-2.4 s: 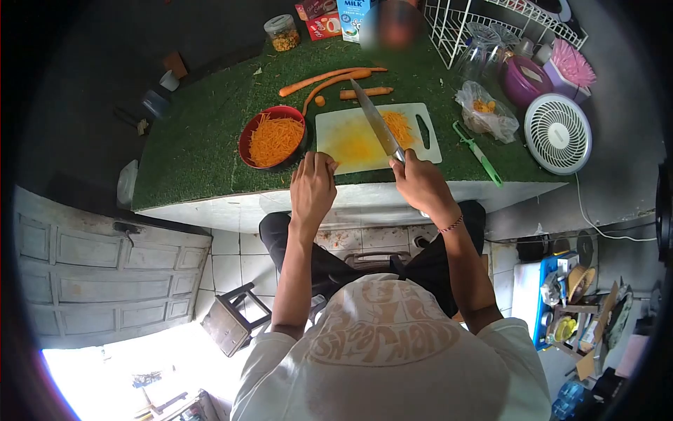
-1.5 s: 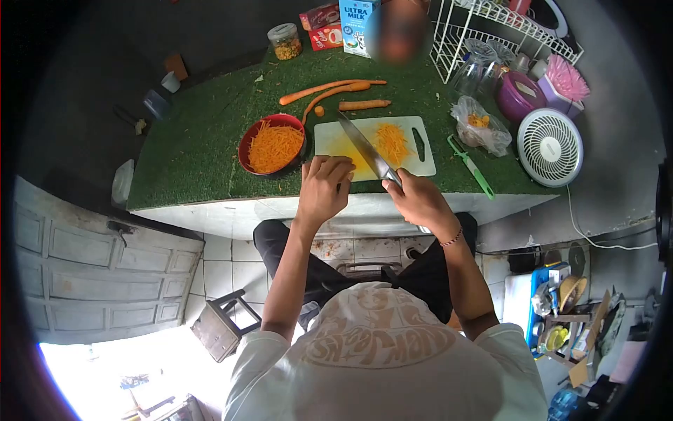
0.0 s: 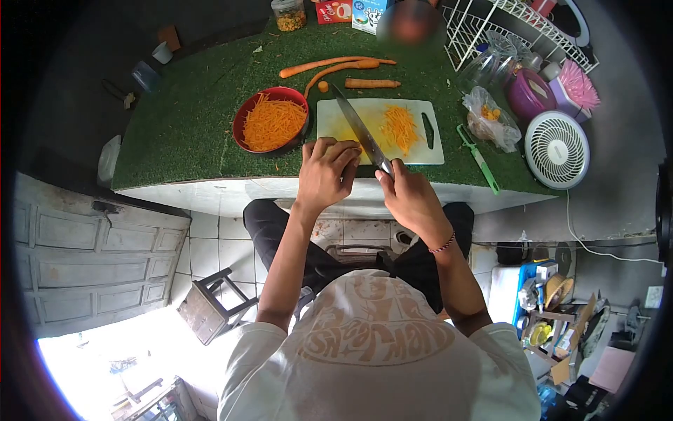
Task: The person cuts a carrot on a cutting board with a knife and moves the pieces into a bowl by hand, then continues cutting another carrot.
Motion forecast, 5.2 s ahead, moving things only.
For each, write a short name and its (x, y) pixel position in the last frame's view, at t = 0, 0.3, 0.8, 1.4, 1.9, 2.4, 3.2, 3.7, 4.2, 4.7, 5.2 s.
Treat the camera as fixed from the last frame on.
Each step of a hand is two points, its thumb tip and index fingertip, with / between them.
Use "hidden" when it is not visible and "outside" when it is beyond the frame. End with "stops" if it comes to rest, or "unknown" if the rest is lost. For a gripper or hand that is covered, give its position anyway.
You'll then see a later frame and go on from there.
large steel kitchen knife: (365, 137) (362, 136) (361, 120) (359, 132) (359, 120) (362, 134) (360, 124) (362, 137) (356, 128) (358, 124) (360, 130)
right hand: (377, 176)/(392, 176) (375, 177)/(390, 179) (370, 161)/(384, 165) (374, 172)/(390, 176) (367, 161)/(383, 164) (374, 176)/(390, 179) (369, 167)/(384, 172) (373, 178)/(389, 181) (364, 155)/(380, 159) (369, 165)/(386, 170) (370, 174)/(386, 178)

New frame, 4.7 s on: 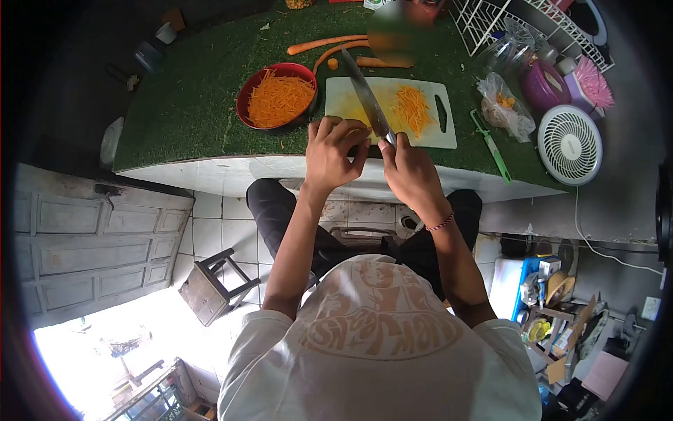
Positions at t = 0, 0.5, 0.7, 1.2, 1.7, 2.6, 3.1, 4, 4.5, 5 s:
large steel kitchen knife: (369, 102) (371, 108) (371, 108) (368, 110) (381, 101) (381, 116) (387, 110) (401, 104) (403, 103) (384, 121)
left hand: (363, 143)/(366, 135) (362, 142)/(366, 134) (362, 142)/(366, 134) (363, 142)/(367, 135) (364, 142)/(369, 131) (361, 141)/(362, 132) (360, 140)/(355, 123) (415, 133)/(419, 108) (417, 119)/(417, 102) (377, 119)/(376, 83)
right hand: (379, 146)/(396, 152) (380, 155)/(397, 160) (380, 155)/(396, 161) (375, 146)/(393, 151) (388, 139)/(402, 147) (395, 145)/(408, 158) (404, 143)/(416, 154) (429, 150)/(437, 136) (434, 146)/(437, 130) (414, 162)/(423, 163)

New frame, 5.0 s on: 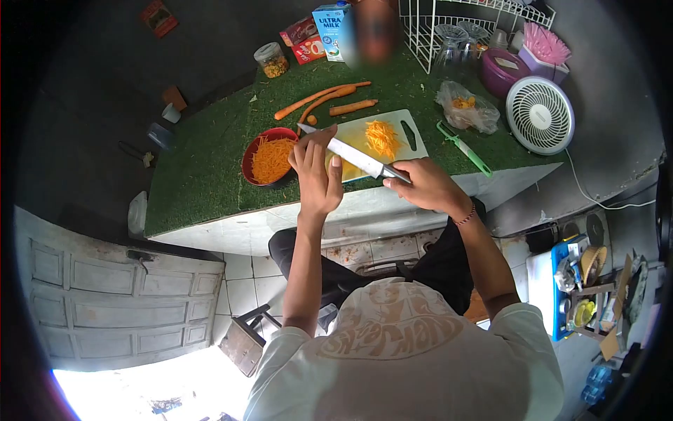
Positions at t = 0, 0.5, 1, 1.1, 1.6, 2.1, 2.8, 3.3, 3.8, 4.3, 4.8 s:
large steel kitchen knife: (355, 157) (375, 134) (367, 142) (370, 141) (373, 138) (372, 148) (377, 150) (376, 153) (364, 157) (364, 158) (359, 159)
thin carrot slice: hidden (341, 172) hidden hidden hidden hidden hidden hidden (329, 178) (348, 169) (349, 172)
left hand: (339, 156)/(334, 129) (343, 180)/(341, 163) (379, 158)/(373, 134) (385, 157)/(377, 134) (395, 150)/(382, 120) (393, 156)/(384, 137) (395, 160)/(385, 144) (385, 160)/(373, 137) (328, 181)/(324, 175) (344, 172)/(339, 174) (347, 178)/(344, 170)
right hand: (388, 183)/(398, 182) (400, 161)/(408, 162) (414, 166)/(404, 147) (415, 166)/(405, 147) (412, 168)/(401, 147) (411, 176)/(401, 157) (413, 178)/(404, 160) (412, 182)/(404, 162) (399, 189)/(401, 175) (389, 192)/(399, 188) (381, 184)/(394, 186)

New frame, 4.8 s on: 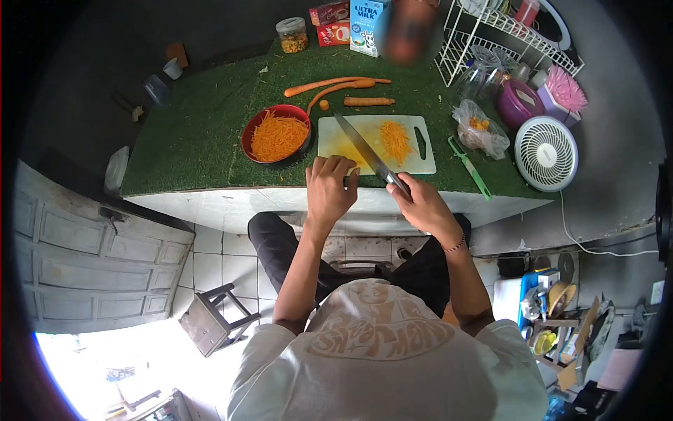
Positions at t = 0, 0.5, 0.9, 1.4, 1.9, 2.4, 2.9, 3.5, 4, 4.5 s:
large steel kitchen knife: (370, 156) (367, 155) (361, 154) (360, 157) (362, 148) (358, 153) (357, 143) (358, 149) (356, 150) (357, 144)
right hand: (388, 187)/(399, 191) (389, 189)/(400, 195) (385, 189)/(397, 191) (386, 187)/(397, 188) (386, 179)/(395, 182) (384, 186)/(392, 184) (374, 175)/(383, 174) (377, 186)/(385, 184) (371, 188)/(383, 186) (373, 178)/(382, 177)

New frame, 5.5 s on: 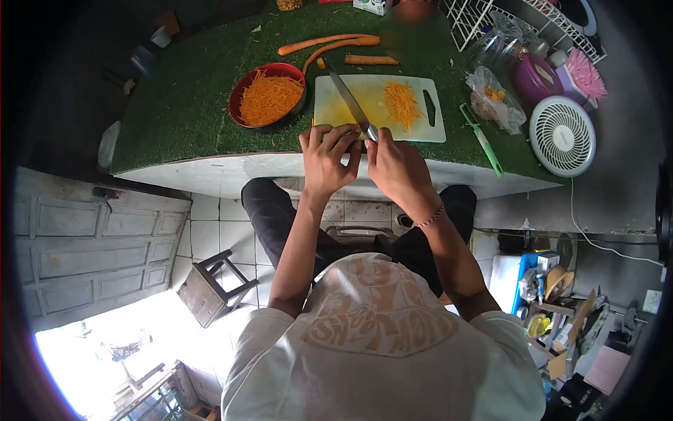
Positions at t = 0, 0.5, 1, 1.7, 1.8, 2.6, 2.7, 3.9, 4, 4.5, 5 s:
large steel kitchen knife: (354, 107) (363, 106) (360, 113) (368, 104) (371, 101) (350, 113) (349, 112) (399, 101) (400, 99) (387, 115) (411, 84)
left hand: (354, 145)/(358, 135) (354, 145)/(360, 132) (353, 146)/(359, 131) (353, 145)/(359, 131) (354, 145)/(359, 130) (377, 138)/(370, 119) (378, 138)/(372, 119) (342, 157)/(337, 132) (341, 155)/(338, 131) (347, 152)/(344, 130) (311, 65)/(321, 54)
right hand: (367, 144)/(381, 147) (380, 145)/(391, 145) (377, 153)/(388, 152) (382, 133)/(390, 135) (386, 139)/(395, 137) (385, 167)/(386, 137) (384, 167)/(386, 138) (416, 142)/(422, 150) (417, 141)/(421, 146) (407, 152)/(413, 161) (422, 143)/(424, 128)

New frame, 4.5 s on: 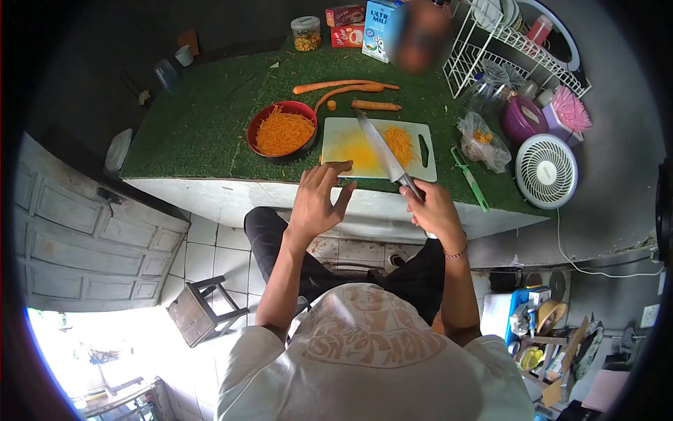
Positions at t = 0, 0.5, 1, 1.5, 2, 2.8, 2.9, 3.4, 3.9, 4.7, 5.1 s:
large steel kitchen knife: (386, 156) (407, 129) (388, 156) (388, 157) (382, 157) (374, 165) (374, 166) (380, 164) (380, 162) (378, 163) (371, 155)
small round carrot stub: (331, 104) (331, 104) (340, 102) (349, 99) (351, 152) stops
left hand: (349, 186)/(349, 166) (324, 107)/(333, 98) (323, 109)/(326, 105) (347, 104)/(358, 97) (353, 157)/(356, 137) (377, 111)/(382, 105) (378, 109)/(381, 105) (376, 117)/(376, 116) (374, 115)/(372, 115) (362, 112)/(366, 106) (353, 154)/(355, 146)
right hand: (402, 189)/(406, 197) (414, 180)/(417, 167) (399, 199)/(406, 196) (402, 206)/(405, 198) (398, 203)/(405, 199) (388, 203)/(394, 189) (387, 203)/(394, 189) (397, 199)/(401, 188) (403, 193)/(405, 182) (397, 191)/(407, 195) (390, 188)/(399, 188)

